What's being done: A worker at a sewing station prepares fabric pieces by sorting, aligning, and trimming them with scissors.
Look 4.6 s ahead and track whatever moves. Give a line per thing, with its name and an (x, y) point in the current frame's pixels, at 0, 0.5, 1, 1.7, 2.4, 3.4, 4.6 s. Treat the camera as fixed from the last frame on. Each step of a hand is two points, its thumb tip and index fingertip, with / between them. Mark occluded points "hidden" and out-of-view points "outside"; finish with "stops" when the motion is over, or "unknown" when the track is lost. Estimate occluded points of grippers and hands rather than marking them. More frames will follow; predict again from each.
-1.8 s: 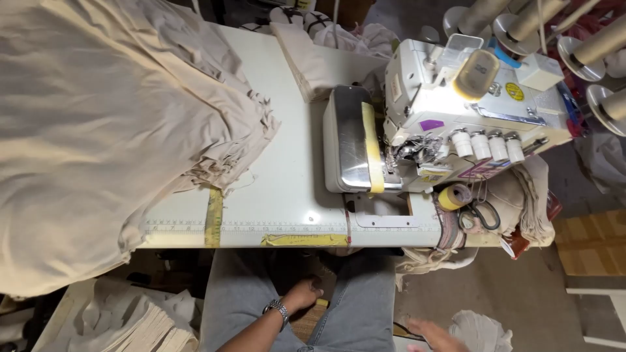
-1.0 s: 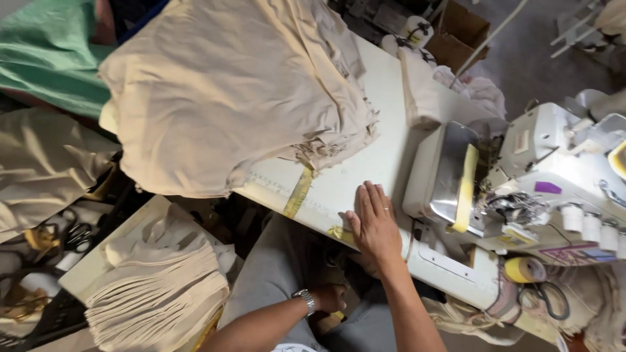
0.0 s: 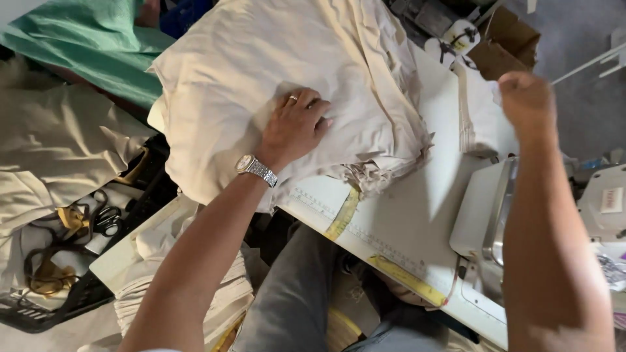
stack of beige fabric strips: (478, 112) (476, 115) (461, 82) (453, 105) (442, 178) (426, 234) (432, 338)
left hand: (328, 122)/(325, 110) (325, 120)/(325, 105) (330, 123)/(329, 113) (329, 128)/(333, 116) (321, 121)/(330, 115) (423, 275)/(432, 264) (445, 318)/(443, 300)
right hand: (509, 84)/(495, 81) (490, 87)/(492, 96) (448, 86)/(466, 92) (449, 120)/(455, 121) (415, 203)/(424, 202) (425, 308)/(409, 289) unknown

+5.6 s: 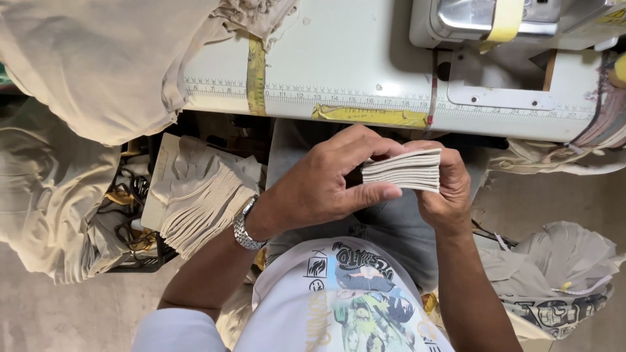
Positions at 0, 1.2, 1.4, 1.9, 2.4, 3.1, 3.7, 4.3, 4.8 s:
stack of beige fabric strips: (403, 171) (385, 180) (388, 178) (394, 172) (403, 170) (381, 81) (363, 75) (381, 80) (368, 76)
left hand: (393, 195)/(404, 151) (387, 163)/(390, 164) (389, 166)/(392, 165) (404, 185)/(404, 162) (401, 194)/(408, 159) (283, 48)/(271, 54) (284, 57)/(262, 50) (368, 55)/(354, 37) (363, 47)/(346, 32)
right hand: (408, 174)/(420, 163) (386, 187)/(419, 145) (385, 185)/(421, 144) (392, 182)/(400, 157) (408, 183)/(407, 159) (476, 99)/(495, 74) (474, 67)/(499, 65) (422, 104)/(415, 83) (417, 108)/(401, 82)

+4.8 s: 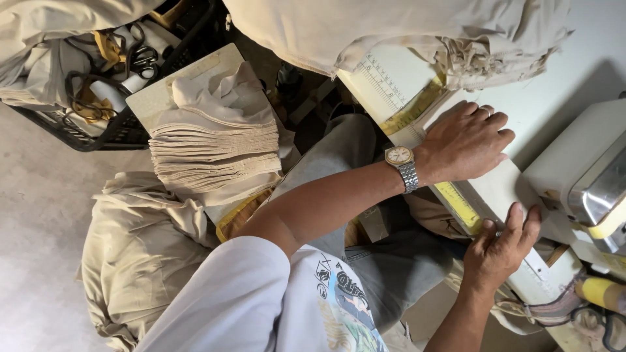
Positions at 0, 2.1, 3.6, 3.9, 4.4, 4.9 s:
stack of beige fabric strips: (489, 178) (493, 178) (504, 191) (503, 188) (509, 187) (512, 192)
black-handled scissors: hidden hidden (517, 297) (538, 287) (559, 274) (526, 287)
left hand: (505, 158)/(504, 139) (505, 202)/(527, 186) (505, 218)/(529, 214) (501, 218)/(528, 215) (509, 221)/(528, 220) (519, 231)/(523, 235)

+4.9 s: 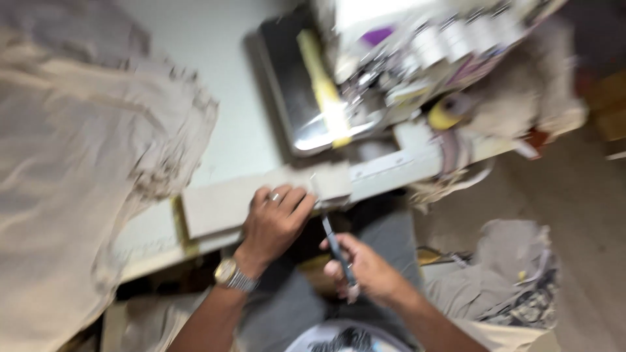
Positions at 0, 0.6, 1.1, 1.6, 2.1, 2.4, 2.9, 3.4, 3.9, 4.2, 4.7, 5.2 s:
stack of beige fabric strips: (266, 196) (256, 197) (254, 201) (258, 198) (260, 192) (260, 189) (265, 187) (264, 189) (260, 190) (250, 191) (249, 182) (262, 183)
black-handled scissors: (333, 240) (321, 234) (316, 234) (324, 228) (376, 284) (558, 156) (504, 96) (487, 107) (483, 112) (480, 116) hidden hidden
left hand: (307, 199)/(313, 196) (305, 219)/(309, 208) (304, 224)/(306, 214) (309, 221)/(306, 211) (302, 207)/(301, 202) (304, 197)/(300, 190) (309, 202)/(309, 190) (307, 204)/(311, 185) (306, 204)/(309, 182) (304, 204)/(306, 180) (296, 200)/(302, 179) (206, 191)/(190, 176)
right hand: (326, 267)/(324, 247) (316, 263)/(310, 237) (314, 266)/(309, 240) (318, 260)/(315, 233) (388, 308)/(376, 273) (561, 198)/(572, 163) (495, 123)/(496, 116) (469, 115)/(465, 88) (471, 121)/(467, 117) (464, 128)/(461, 123) (471, 108)/(472, 81) (371, 182)/(365, 177)

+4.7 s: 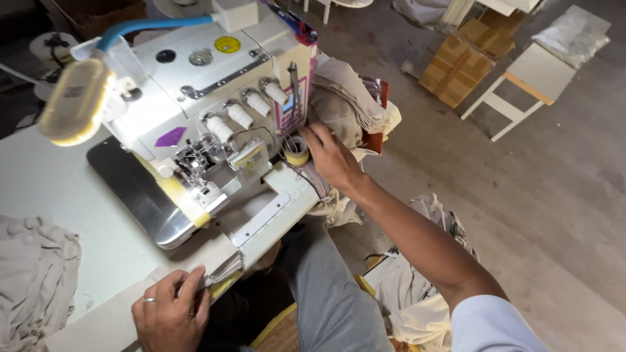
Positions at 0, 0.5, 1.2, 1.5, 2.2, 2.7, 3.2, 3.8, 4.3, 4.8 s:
beige fabric strip: hidden hidden (150, 295) (190, 290) (222, 209) (215, 194) (262, 239) (304, 279) (288, 284) (288, 284)
left hand: (203, 290)/(198, 269) (83, 341)/(57, 336) outside outside (206, 214)/(197, 210) (191, 197)/(179, 191) (127, 187)/(122, 180) (285, 299)/(281, 282) (92, 344)/(74, 350) outside
right hand: (311, 146)/(299, 128) (251, 245)/(244, 244) (209, 259)/(211, 249) (212, 258)/(196, 243) (240, 191)/(241, 181) (235, 178)/(242, 170) (252, 210)/(259, 195) (320, 255)/(323, 256) (258, 251)/(253, 249) (204, 263)/(211, 254)

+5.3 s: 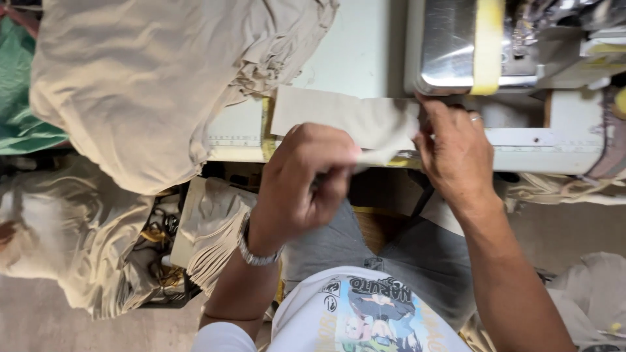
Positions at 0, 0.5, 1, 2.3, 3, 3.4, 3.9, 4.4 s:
beige fabric strip: (393, 139) (507, 92) (509, 71) (475, 221) (457, 215) stops
beige fabric strip: hidden hidden hidden hidden (349, 115) (352, 115) (443, 55) (512, 77)
left hand: (337, 155)/(342, 146) (456, 77)/(485, 60) (485, 67)/(492, 51) (423, 228)/(429, 212) (272, 111)/(271, 115) (278, 113)/(277, 111) (324, 3)/outside (494, 74)/(496, 55)
right hand: (416, 135)/(424, 103) (534, 95)/(552, 83) (559, 71)/(595, 58) (523, 211)/(523, 206) (423, 133)/(425, 128) (409, 128)/(418, 115) (533, 109)/(547, 96) (562, 74)/(574, 62)

